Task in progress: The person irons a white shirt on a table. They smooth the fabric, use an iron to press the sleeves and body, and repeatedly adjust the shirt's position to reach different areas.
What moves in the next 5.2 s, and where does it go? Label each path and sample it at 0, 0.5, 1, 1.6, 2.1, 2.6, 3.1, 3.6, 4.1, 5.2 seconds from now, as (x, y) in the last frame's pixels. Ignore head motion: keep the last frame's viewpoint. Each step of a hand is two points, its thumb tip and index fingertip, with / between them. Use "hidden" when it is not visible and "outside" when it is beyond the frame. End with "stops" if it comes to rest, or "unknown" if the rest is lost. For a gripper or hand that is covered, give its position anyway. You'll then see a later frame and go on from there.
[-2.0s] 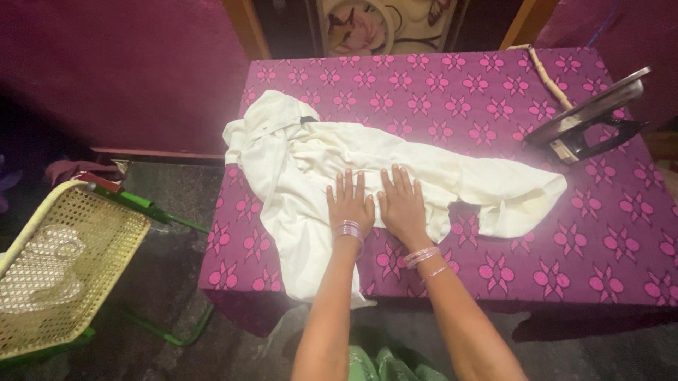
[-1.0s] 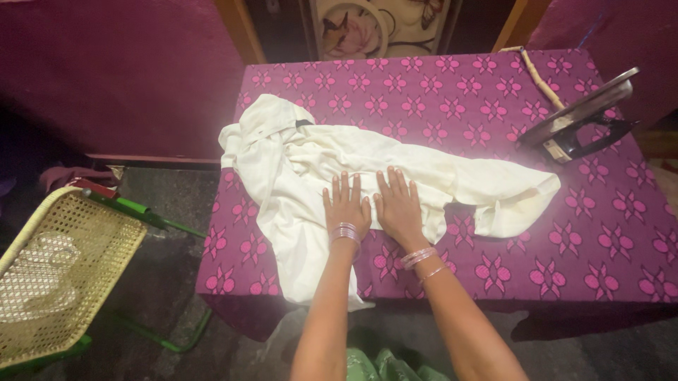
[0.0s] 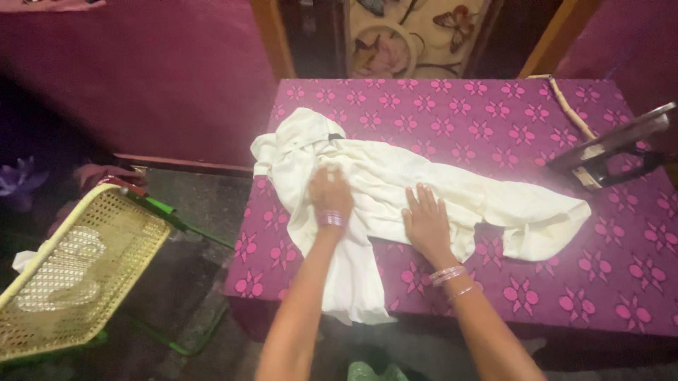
white long-sleeved shirt: (387, 193) (378, 194) (381, 206) (386, 212) (392, 205) (382, 201) (387, 194) (436, 214) (437, 226) (456, 189)
left hand: (343, 181)/(338, 165) (316, 176)/(308, 164) (416, 291)/(418, 274) (343, 216)/(328, 179) (325, 206)/(313, 170) (272, 147)/(294, 138) (275, 130)/(305, 114) (255, 140)/(283, 132) (303, 149)/(325, 142) (318, 104)/(327, 109)
right hand: (404, 212)/(409, 188) (402, 211)/(407, 187) (417, 186)/(417, 193) (414, 269)/(410, 255) (440, 233)/(434, 224) (465, 219)/(466, 213) (451, 231)/(459, 224) unknown

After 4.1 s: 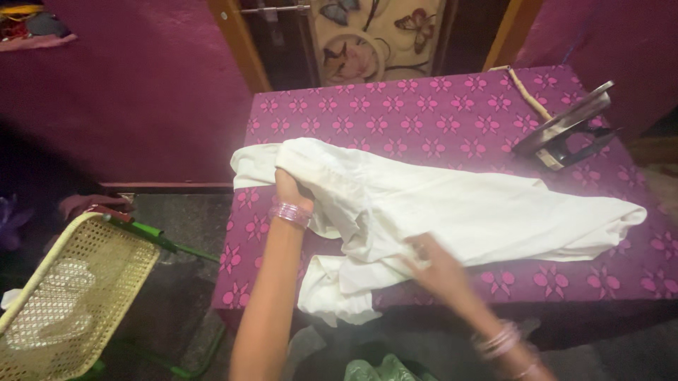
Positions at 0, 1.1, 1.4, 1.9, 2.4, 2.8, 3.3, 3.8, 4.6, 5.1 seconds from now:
white long-sleeved shirt: (418, 210) (430, 175) (444, 132) (445, 138) (448, 145) (444, 145) (437, 140) (431, 150) (423, 138) (416, 139)
left hand: (285, 150)/(305, 142) (295, 107)/(304, 111) (311, 67)/(291, 53) (329, 181)/(313, 154) (325, 180)/(322, 174) (363, 224)/(351, 216) (365, 266)/(347, 235) (296, 214)/(276, 203) (232, 280)/(225, 278) (232, 231)/(233, 232)
right hand: (413, 259)/(417, 242) (513, 87)/(499, 97) (465, 27)/(460, 21) (419, 135)/(417, 130) (407, 208)/(435, 185) (434, 204)/(440, 213) (475, 87)/(489, 69) (354, 160)/(358, 139) (418, 96)/(427, 83) (378, 118)/(382, 88)

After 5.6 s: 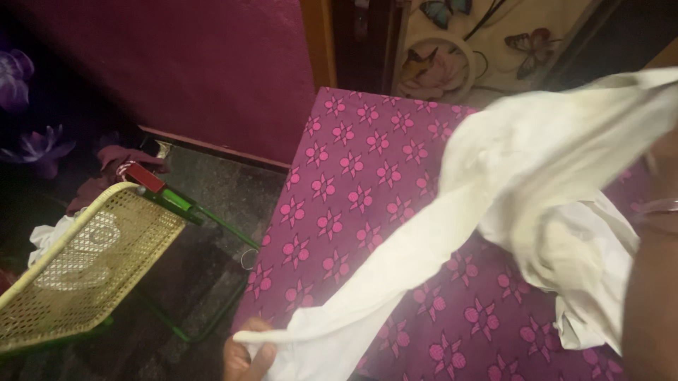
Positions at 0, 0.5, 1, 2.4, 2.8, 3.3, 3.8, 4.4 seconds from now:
white long-sleeved shirt: (519, 180) (474, 160) (476, 189) (491, 188) (497, 192) stops
metal clothes iron with black handle: outside outside outside outside outside outside outside (577, 188)
left hand: (269, 343)/(269, 336) (229, 331)/(230, 326) (233, 336)/(234, 329) (263, 353)/(237, 351) (491, 352)/(486, 335) (510, 371)/(508, 360) (404, 374)/(404, 365) (337, 345)/(331, 335)
right hand: (581, 62)/(584, 67) outside/(500, 21) (463, 167)/(472, 146) (533, 235)/(532, 227) outside outside outside (606, 176)/(598, 189)

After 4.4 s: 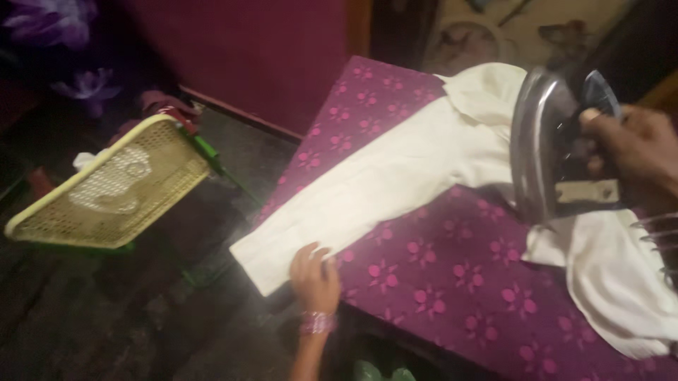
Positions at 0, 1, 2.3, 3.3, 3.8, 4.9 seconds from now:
white long-sleeved shirt: (487, 153) (474, 136) (480, 145) (486, 153) (494, 122) (477, 149)
metal clothes iron with black handle: (567, 143) (360, 229) (356, 223) (369, 233) (491, 195) (383, 231)
left hand: (331, 260)/(328, 251) (281, 253)/(266, 251) (290, 246)/(283, 246) (294, 258)/(290, 257) (394, 97)/(395, 96) (336, 236)/(310, 209)
right hand: (587, 120)/(581, 136) (328, 208)/(338, 214) (330, 208)/(349, 204) (345, 199)/(350, 214) (477, 153)/(477, 175) (362, 203)/(372, 205)

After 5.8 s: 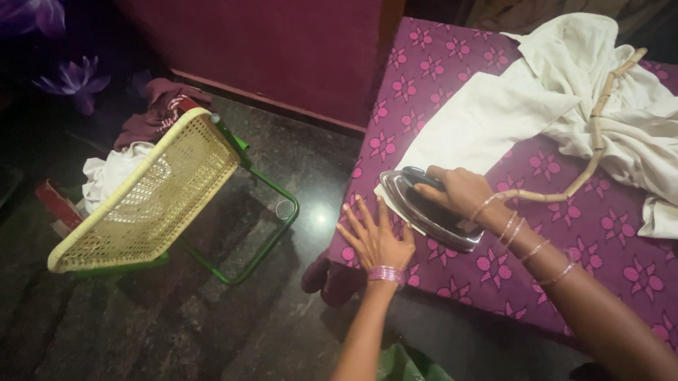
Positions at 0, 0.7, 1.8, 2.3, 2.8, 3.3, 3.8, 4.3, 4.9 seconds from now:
metal clothes iron with black handle: (429, 208) (430, 200) (434, 177) (441, 176) (435, 171) (439, 151) (441, 151) (452, 149) (459, 157)
left hand: (409, 225)/(376, 196) (406, 226)/(385, 197) (410, 225)/(382, 199) (409, 226)/(382, 198) (408, 226)/(382, 198) (408, 231)/(387, 197) (408, 234)/(417, 199) (423, 244)/(418, 205) (422, 245)/(419, 207)
right hand: (418, 188)/(427, 179) (421, 174)/(435, 172) (431, 151)/(444, 153) (436, 147)/(452, 152) (435, 141)/(451, 148) (441, 118)/(459, 128) (445, 120)/(464, 129) (456, 117)/(474, 127) (464, 127)/(483, 135)

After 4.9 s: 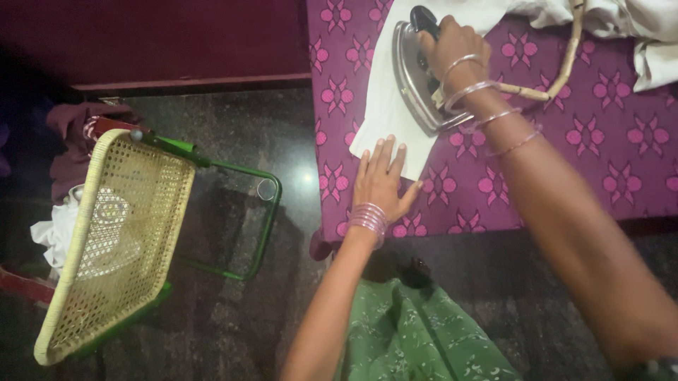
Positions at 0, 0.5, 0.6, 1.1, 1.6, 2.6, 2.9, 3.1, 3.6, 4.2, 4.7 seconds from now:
white long-sleeved shirt: (503, 13) (503, 13) (503, 13) (503, 13) (503, 13) (544, 14) stops
metal clothes iron with black handle: (426, 72) (432, 51) (434, 54) (444, 72) (438, 46) (434, 114) (429, 139) (429, 140) (424, 121) (427, 90) (438, 115)
left hand: (420, 183)/(403, 144) (416, 184)/(410, 147) (416, 183)/(410, 146) (410, 185)/(407, 147) (408, 182)/(408, 147) (379, 221)/(387, 205) (378, 254)/(380, 235) (404, 258)/(390, 225) (414, 231)/(414, 202) stops
right hand: (422, 36)/(445, 37) (425, 11)/(446, 11) (427, 14)/(449, 16) (437, 38)/(458, 34) (430, 10)/(452, 6) (427, 82)/(447, 85) (422, 113)/(443, 111) (422, 115)/(444, 113) (418, 92)/(441, 94) (418, 61)/(441, 59) (431, 87)/(454, 84)

